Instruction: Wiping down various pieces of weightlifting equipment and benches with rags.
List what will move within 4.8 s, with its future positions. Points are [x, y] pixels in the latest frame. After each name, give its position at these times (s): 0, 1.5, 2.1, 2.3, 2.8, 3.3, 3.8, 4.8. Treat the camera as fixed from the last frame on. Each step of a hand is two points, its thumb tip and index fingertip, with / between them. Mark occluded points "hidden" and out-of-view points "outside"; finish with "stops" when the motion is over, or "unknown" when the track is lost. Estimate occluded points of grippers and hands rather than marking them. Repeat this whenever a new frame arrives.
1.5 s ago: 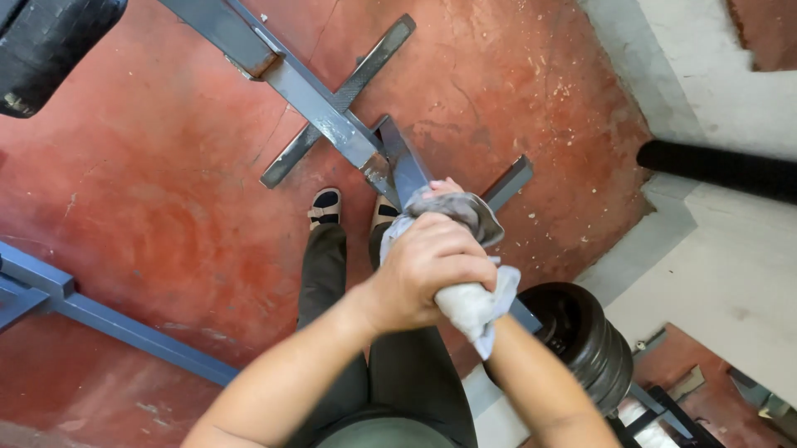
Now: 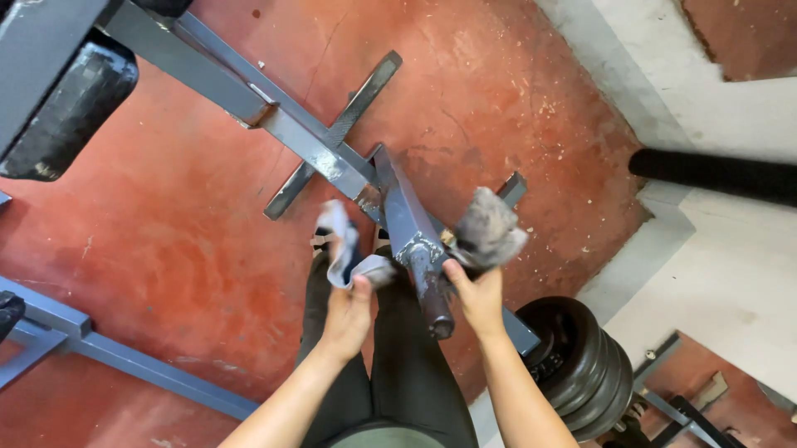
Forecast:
white rag: [349, 249] [359, 205] [365, 207] [329, 196] [366, 237] [345, 217] [326, 197] hidden
dirty grey rag: [487, 231] [381, 180] [379, 181] [377, 183] [414, 169] [417, 239] [243, 129] hidden
left hand: [374, 275]/[359, 245] [367, 230]/[372, 212] [375, 228]/[369, 198] [333, 211]/[312, 187] [354, 247]/[358, 222] unknown
right hand: [446, 266]/[462, 244] [387, 187]/[389, 209] [397, 191]/[390, 204] [397, 190]/[390, 201] [449, 172]/[434, 166] [419, 272]/[440, 202] [267, 131]/[269, 104] unknown

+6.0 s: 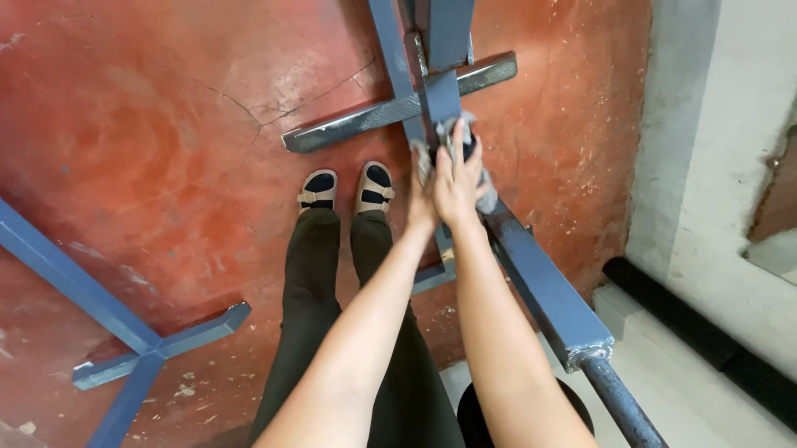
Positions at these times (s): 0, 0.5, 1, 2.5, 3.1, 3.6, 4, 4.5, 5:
white rag: [422, 162] [324, 122] hidden outside [438, 232] [421, 226] [652, 143] [585, 197] [641, 144]
dirty grey rag: [476, 168] [461, 118] outside outside [506, 355] [423, 321] [457, 321] [475, 254] [488, 209]
black padded knee bar on grey metal arm: outside outside outside outside [584, 198] [515, 229] [540, 221] [497, 185] [497, 185]
left hand: [443, 182]/[427, 150] [362, 186]/[325, 136] unknown
right hand: [444, 153]/[459, 125] [475, 139]/[461, 120] outside unknown

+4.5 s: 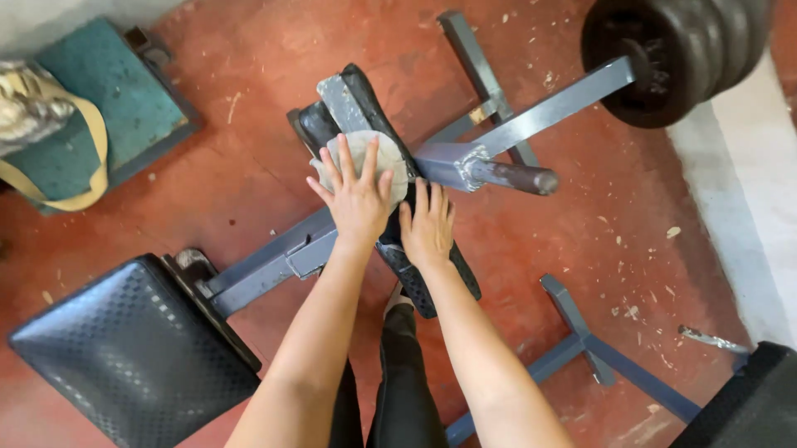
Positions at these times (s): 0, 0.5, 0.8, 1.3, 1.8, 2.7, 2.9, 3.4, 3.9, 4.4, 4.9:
white rag: [367, 164] [318, 109] [316, 97] [344, 127] [375, 176] [366, 172] [316, 84] [357, 183] [318, 111] [353, 134] [388, 192]
dirty grey rag: [423, 245] [397, 213] [399, 205] [393, 217] [437, 227] [431, 215] [391, 217] [412, 197] [390, 221] [394, 228] [480, 258]
left hand: [390, 173]/[375, 140] [357, 82]/[334, 53] [369, 110]/[335, 80] [396, 139]/[389, 101] [409, 188]/[402, 155] [399, 186]/[391, 154] [344, 105]/[323, 73] [383, 201]/[357, 172] [327, 95]/[302, 78] [402, 153]/[370, 110] [421, 214]/[415, 176]
right hand: [404, 205]/[417, 179] [393, 202]/[419, 175] [398, 200]/[419, 176] [402, 200]/[417, 177] [408, 202]/[422, 192] [406, 201]/[420, 185] [405, 202]/[416, 177] [406, 204]/[419, 180] [405, 202]/[417, 178] [412, 207]/[420, 186] [502, 237]/[497, 225]

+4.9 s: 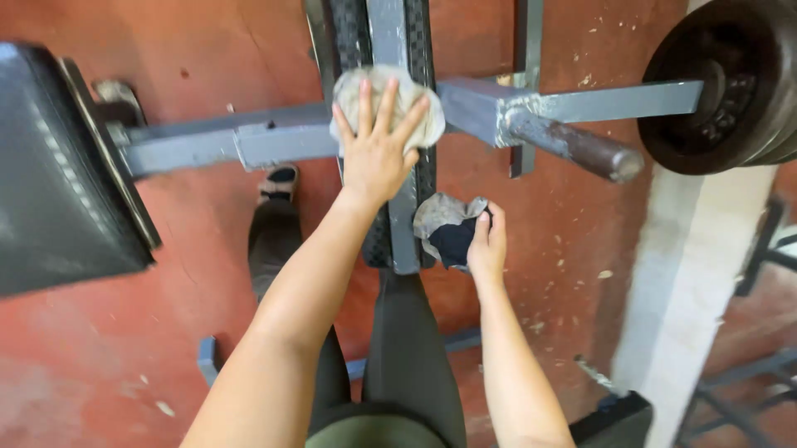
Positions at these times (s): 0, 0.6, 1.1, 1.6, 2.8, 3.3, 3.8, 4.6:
white rag: [386, 108] [389, 299] [350, 171] [356, 233] [298, 10] [294, 121] [285, 138] [263, 130]
dirty grey rag: [448, 229] [376, 201] [402, 248] [405, 212] [404, 127] [400, 125] [402, 147] [399, 149]
left hand: [411, 152]/[426, 104] [401, 329]/[409, 292] [357, 185]/[340, 154] [383, 247]/[371, 220] outside [347, 136]/[329, 105] [324, 132]/[299, 108] [292, 140]/[274, 116]
right hand: [480, 216]/[481, 202] [362, 187]/[386, 138] [388, 267]/[395, 232] [387, 241]/[399, 194] [382, 141]/[395, 105] [378, 142]/[394, 107] [379, 159]/[395, 121] [379, 163]/[394, 124]

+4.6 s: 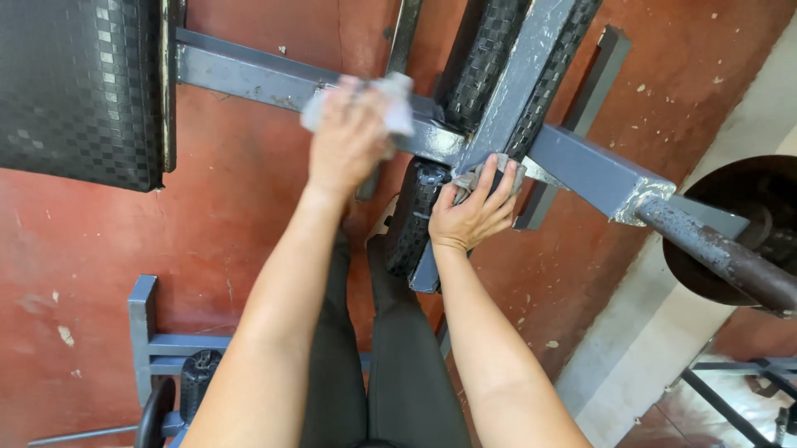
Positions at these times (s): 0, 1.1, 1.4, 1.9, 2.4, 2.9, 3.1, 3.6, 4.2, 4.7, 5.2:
white rag: [364, 106] [271, 95] [319, 114] [335, 117] [406, 239] [389, 242] [428, 193] [428, 179] [468, 101] [473, 49] [537, 15]
left hand: [385, 128]/[384, 98] [272, 118]/[265, 90] [320, 122]/[304, 99] [337, 123]/[311, 100] [402, 216]/[396, 206] [394, 207]/[389, 214] [419, 173]/[407, 163] [429, 176]/[408, 157] [494, 131]/[462, 80] [479, 19]/[463, 24] outside

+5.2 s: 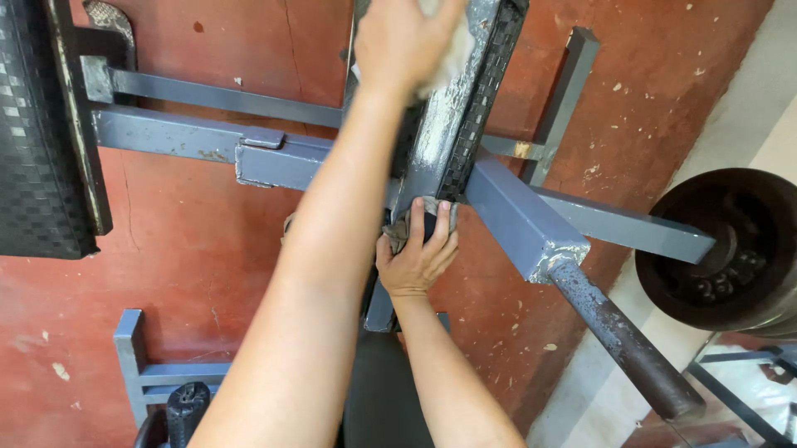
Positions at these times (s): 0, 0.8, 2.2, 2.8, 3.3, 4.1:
white rag: [445, 52] [422, 55] [167, 442] outside hidden hidden
dirty grey rag: [421, 221] [422, 226] [318, 380] [16, 320] outside outside
black padded knee bar on grey metal arm: [428, 162] [428, 162] [301, 197] [53, 130] outside [45, 128]
left hand: outside [494, 12]/outside [148, 445]/[159, 362] outside unknown
right hand: [382, 230]/[419, 202] [384, 234]/[417, 206] [258, 392]/[309, 344] outside/[19, 293] outside outside

